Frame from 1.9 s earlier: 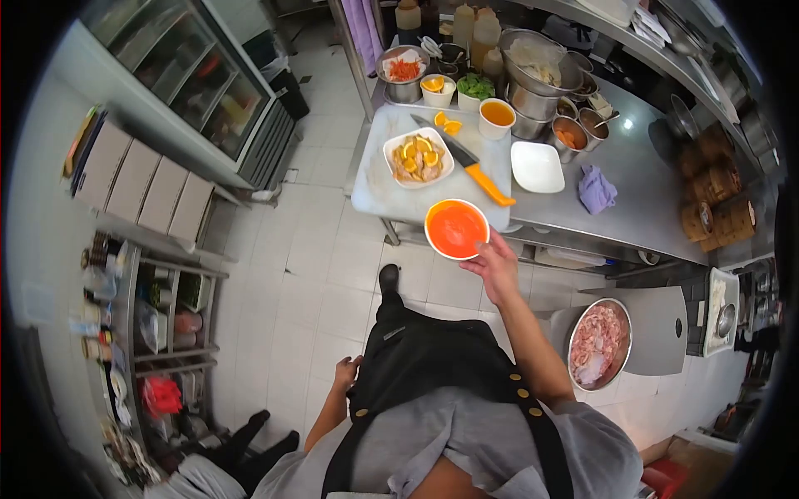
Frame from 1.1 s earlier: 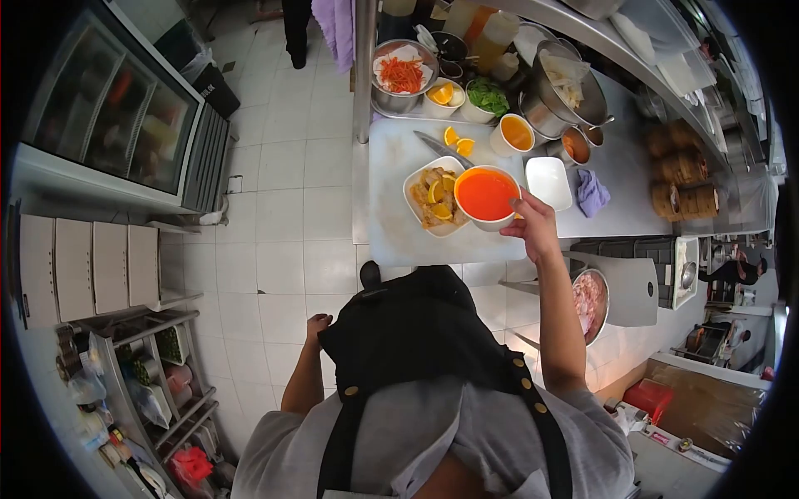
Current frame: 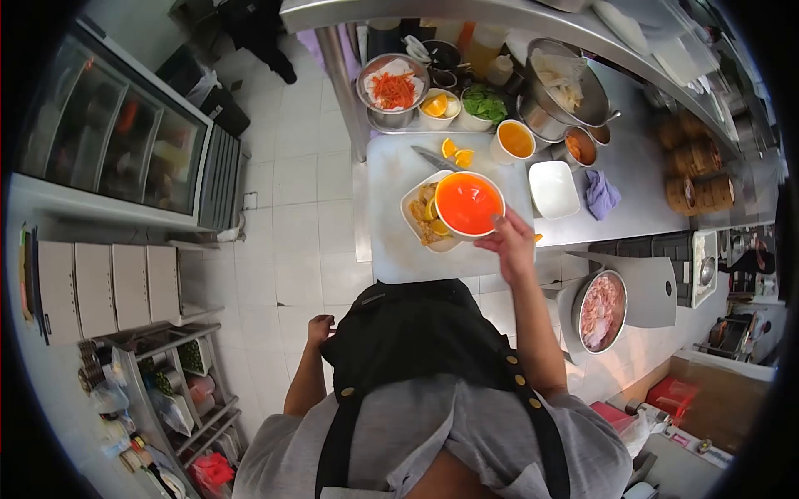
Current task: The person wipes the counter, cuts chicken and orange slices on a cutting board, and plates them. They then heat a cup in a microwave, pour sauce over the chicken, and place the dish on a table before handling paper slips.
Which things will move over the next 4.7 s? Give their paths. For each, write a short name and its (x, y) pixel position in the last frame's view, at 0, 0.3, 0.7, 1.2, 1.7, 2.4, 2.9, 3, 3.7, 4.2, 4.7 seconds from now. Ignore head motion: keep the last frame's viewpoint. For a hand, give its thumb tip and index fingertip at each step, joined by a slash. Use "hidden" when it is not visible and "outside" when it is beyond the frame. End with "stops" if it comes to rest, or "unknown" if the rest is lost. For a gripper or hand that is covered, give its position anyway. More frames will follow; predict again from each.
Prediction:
white cup of bright orange-red sauce: (469, 206) (470, 202) (482, 201) (477, 216) (497, 213) (489, 201) (465, 217) (470, 222) (479, 225) (469, 201) (490, 208)
left hand: (332, 312)/(332, 313) (339, 316)/(340, 317) (342, 321)/(342, 321) (343, 314)/(344, 315) stops
right hand: (493, 213)/(491, 197) (493, 200)/(497, 184) (507, 199)/(507, 185) (503, 215)/(502, 197) (518, 214)/(520, 198) (511, 200)/(514, 185) (489, 215)/(491, 197) (494, 220)/(496, 202) (502, 223)/(504, 204) (494, 199)/(493, 184) (514, 214)/(506, 199)

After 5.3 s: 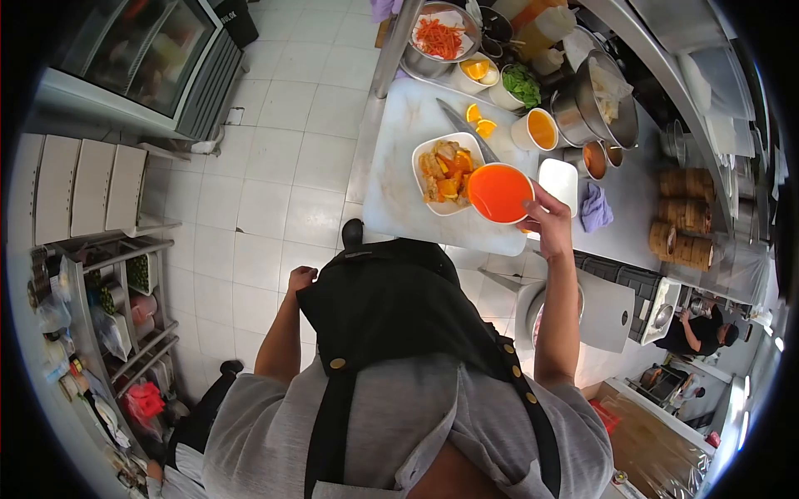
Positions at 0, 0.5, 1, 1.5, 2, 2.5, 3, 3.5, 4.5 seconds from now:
white cup of bright orange-red sauce: (501, 193) (510, 189) (511, 172) (508, 155) (499, 165) (505, 152) (500, 164) (501, 161) (501, 151)
white square dish of chicken and orange slices: (447, 173) (447, 173) (447, 173) (456, 184) (460, 196) (459, 198) (449, 196) stops
left hand: (316, 266)/(314, 269) (317, 264)/(315, 266) (318, 256)/(316, 256) (445, 216)/(432, 195) (437, 205)/(432, 186) (434, 205)/(431, 190) (433, 207)/(427, 186) stops
right hand: (526, 198)/(528, 178) (532, 195)/(532, 180) (536, 178)/(533, 164) (533, 159)/(529, 140) (525, 160)/(515, 136) (536, 148)/(521, 132) (528, 164)/(515, 145) (527, 159)/(517, 144) (529, 145)/(518, 138)

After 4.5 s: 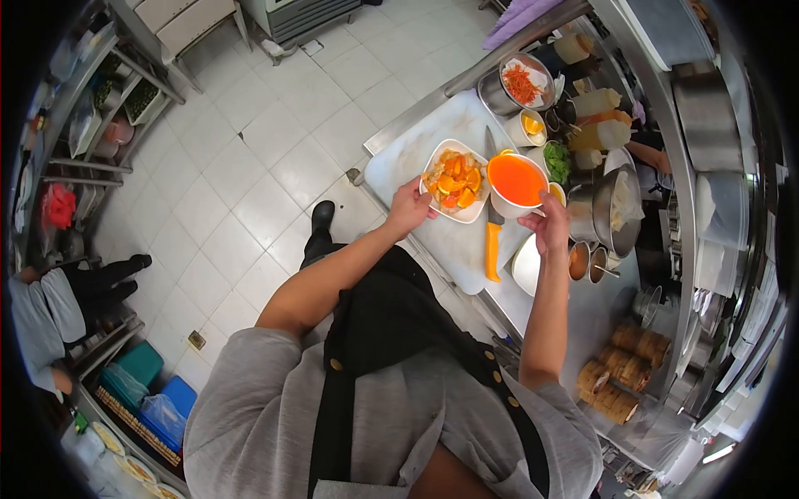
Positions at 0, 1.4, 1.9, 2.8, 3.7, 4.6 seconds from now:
white cup of bright orange-red sauce: (516, 183) (346, 201) (252, 207) (274, 232) (474, 109) (483, 109)
white square dish of chicken and orange slices: (456, 181) (298, 197) (244, 224) (253, 247) (363, 188) (430, 177)
left hand: (428, 192)/(435, 175) (270, 226)/(279, 209) (225, 250)/(231, 235) (238, 269)/(249, 259) (332, 210)/(339, 201) (404, 200)/(407, 189)
right hand: (543, 189)/(534, 184) (376, 189)/(381, 166) (277, 184)/(276, 172) (314, 207)/(299, 201) (489, 95)/(479, 90) (721, 162)/(737, 159)

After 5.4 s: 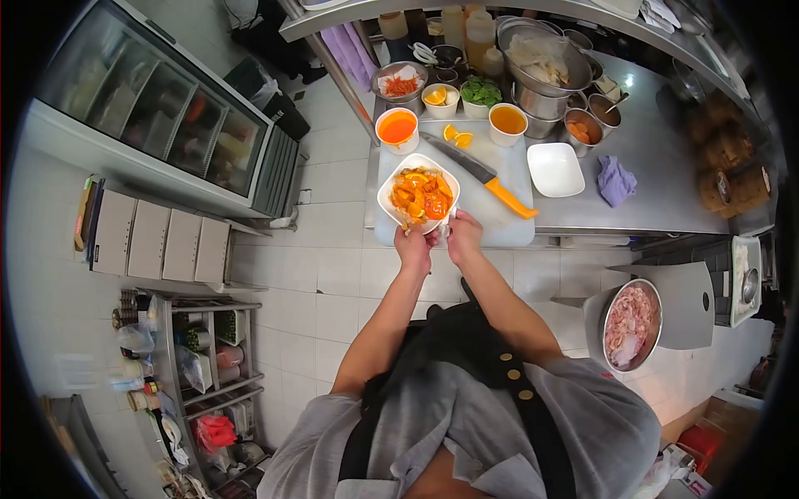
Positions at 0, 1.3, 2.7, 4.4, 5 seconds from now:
white square dish of chicken and orange slices: (418, 193) (337, 276) (345, 324) outside hidden
white paper tissue: (448, 221) (417, 151) hidden hidden hidden
left hand: (418, 218)/(417, 214) (342, 311)/(345, 299) (360, 347)/(357, 338) outside (440, 450)/(427, 444)
right hand: (446, 215)/(446, 206) (423, 148)/(425, 140) (539, 50)/(542, 46) (427, 400)/(426, 395) (543, 456)/(533, 440)

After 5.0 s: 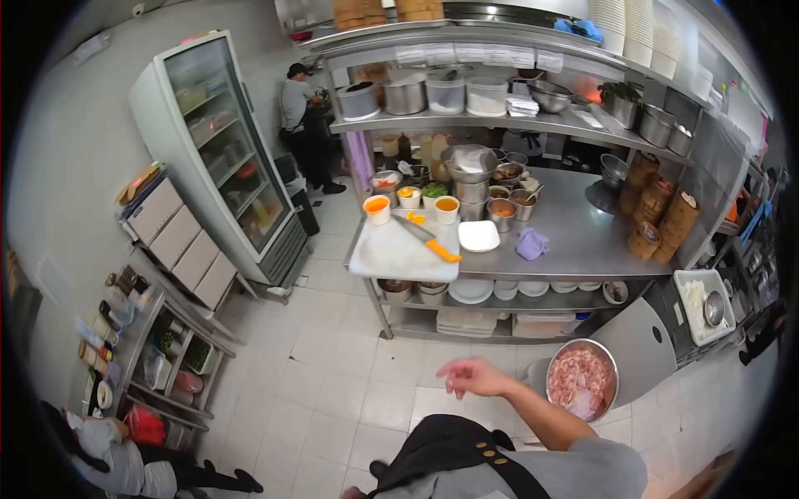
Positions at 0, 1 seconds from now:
left hand: (369, 487)/(357, 483) (493, 66)/(482, 65)
right hand: (448, 392)/(438, 381) (563, 76)/(565, 77)

